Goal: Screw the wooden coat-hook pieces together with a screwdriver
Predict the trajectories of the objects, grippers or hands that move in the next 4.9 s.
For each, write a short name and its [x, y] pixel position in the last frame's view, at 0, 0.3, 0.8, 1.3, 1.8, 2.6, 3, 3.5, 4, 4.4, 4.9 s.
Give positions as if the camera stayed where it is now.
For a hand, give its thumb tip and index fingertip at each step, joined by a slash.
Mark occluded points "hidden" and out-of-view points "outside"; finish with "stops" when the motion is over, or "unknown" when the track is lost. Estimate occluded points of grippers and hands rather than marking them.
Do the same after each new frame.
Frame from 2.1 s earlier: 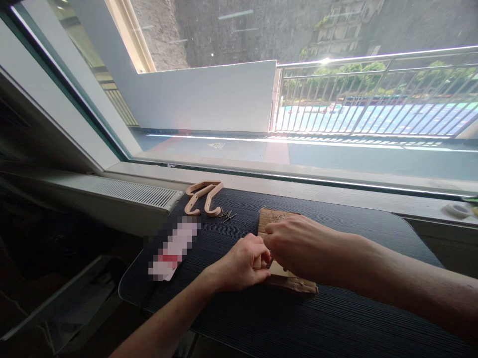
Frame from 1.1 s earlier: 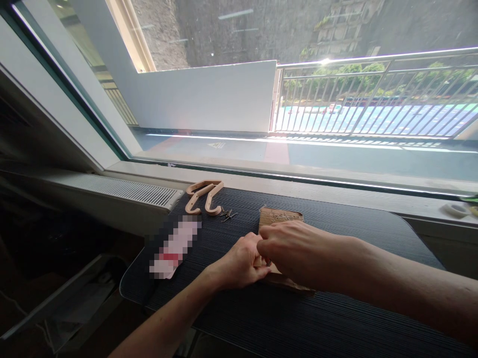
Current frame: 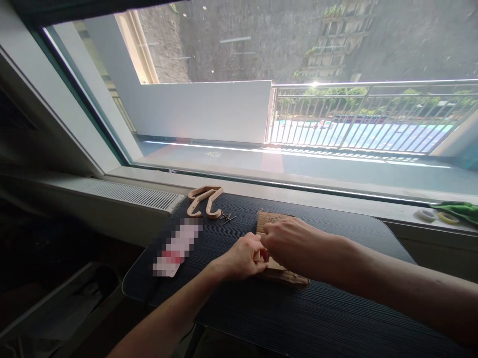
black-handled screwdriver: hidden hidden hidden hidden hidden hidden [283, 233] [313, 254] [311, 254] [317, 246] [289, 239]
wooden coat hook with two screws: [274, 265] [272, 265] [274, 264] [274, 263] [276, 262] [274, 260] [279, 257] stops
left hand: [267, 265]/[268, 260] [265, 263]/[267, 258] [265, 262]/[267, 256] [266, 263]/[268, 259] [267, 264]/[267, 260] [267, 263]/[270, 256] [263, 267]/[273, 245] [257, 260]/[266, 251] [260, 261]/[266, 250] [264, 263]/[269, 241] [266, 260]/[270, 242]
right hand: [276, 248]/[277, 255] [274, 258]/[277, 265] [274, 251]/[275, 256] [271, 248]/[274, 251] [277, 246]/[276, 251] [274, 245]/[274, 247] [290, 234]/[292, 241] [320, 259]/[314, 252] [317, 260]/[310, 251] [325, 255]/[317, 245] [301, 244]/[297, 231]

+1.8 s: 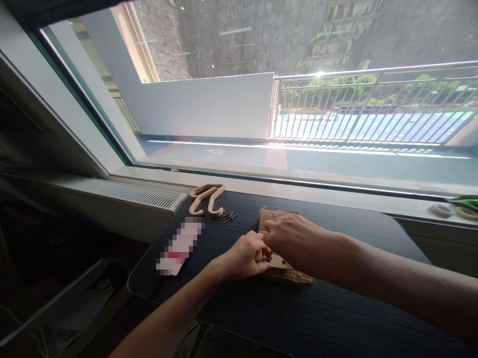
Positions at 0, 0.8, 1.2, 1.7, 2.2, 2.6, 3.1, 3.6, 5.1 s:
black-handled screwdriver: hidden hidden [284, 234] [317, 254] [315, 254] [321, 247] [292, 240] [287, 240] [271, 241]
left hand: [269, 265]/[268, 260] [268, 263]/[271, 256] [265, 268]/[275, 245] [259, 260]/[268, 251] [261, 261]/[267, 250] [266, 263]/[271, 241] [268, 260]/[272, 242] [269, 261]/[272, 244] [269, 258]/[269, 254]
right hand: [278, 247]/[277, 253] [276, 246]/[276, 248] [292, 235]/[294, 242] [324, 260]/[318, 252] [321, 262]/[314, 251] [329, 256]/[322, 246] [304, 245]/[299, 231] [295, 245]/[285, 230] [281, 243]/[274, 247]

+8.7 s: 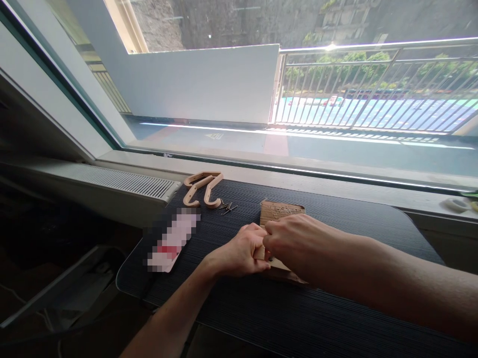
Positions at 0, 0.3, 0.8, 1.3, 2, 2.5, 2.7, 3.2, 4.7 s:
right hand: [284, 252]/[285, 259] [288, 248]/[283, 255] [283, 249]/[283, 258] [282, 246]/[282, 253] [287, 246]/[289, 256] [288, 247]/[289, 256] [290, 247]/[284, 255] [288, 242]/[285, 251] [283, 251]/[278, 256]

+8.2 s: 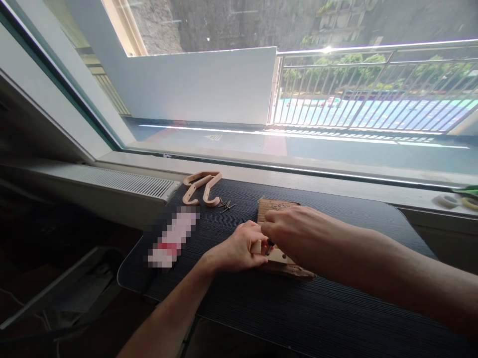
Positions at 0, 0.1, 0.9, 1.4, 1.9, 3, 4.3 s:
black-handled screwdriver: [269, 244] [269, 246] [277, 280] outside outside outside outside
wooden coat hook with two screws: [279, 257] [279, 258] [282, 279] [298, 346] [300, 351] [301, 342] [300, 344]
right hand: [280, 242]/[281, 252] [277, 242]/[279, 251] [285, 279]/[281, 272] outside outside outside/[303, 356] outside/[288, 335]

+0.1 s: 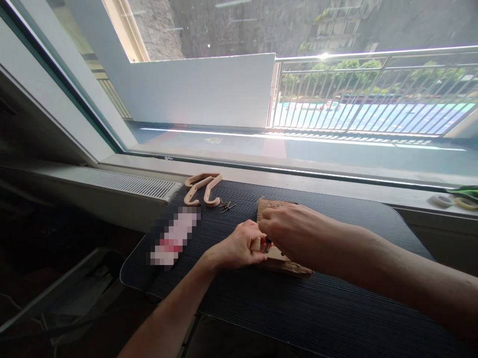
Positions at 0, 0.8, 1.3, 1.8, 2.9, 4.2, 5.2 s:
black-handled screwdriver: [267, 241] [274, 272] outside outside outside outside outside
wooden coat hook with two screws: [277, 254] [280, 274] [295, 337] [298, 341] [299, 333] [297, 335] [299, 343]
left hand: [267, 259]/[263, 251] [271, 298]/[271, 248] outside/[275, 298] [275, 353]/[278, 322] [279, 331]/[279, 316] [279, 330]/[282, 320] [279, 342]/[283, 319]
right hand: [275, 236]/[277, 245] [282, 270]/[279, 265] outside outside outside/[298, 336] outside/[284, 317] outside/[275, 335]

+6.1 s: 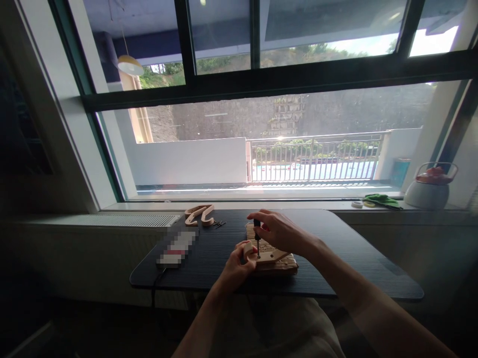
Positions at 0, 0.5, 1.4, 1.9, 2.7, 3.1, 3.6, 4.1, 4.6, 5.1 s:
black-handled screwdriver: [257, 234] [257, 234] [256, 237] [256, 236] [257, 239] [276, 211] [279, 222] [277, 220] [267, 227] [266, 235]
wooden coat hook with two screws: [267, 257] [267, 256] [267, 255] [268, 256] [268, 255] [268, 256] [264, 240] [250, 233] [259, 237] [245, 237]
brown cardboard block: [271, 249] [271, 249] [271, 249] [271, 249] [271, 249] [271, 249] [265, 237] [262, 227] [267, 225] [249, 222]
left hand: [256, 260]/[257, 251] [255, 261]/[257, 251] [255, 259]/[257, 252] [255, 260]/[257, 251] [255, 260]/[257, 252] [248, 259]/[242, 236] [254, 251]/[254, 243] [238, 220]/[239, 219] [252, 232]/[250, 221] [242, 230]/[236, 220]
right hand: [257, 228]/[246, 219] [254, 228]/[251, 226] [252, 228]/[250, 228] [250, 226]/[252, 226] [252, 230]/[256, 230] [280, 211]/[279, 213] [286, 227]/[282, 226] [282, 226]/[281, 221] [271, 233]/[270, 228] [272, 240]/[270, 234]

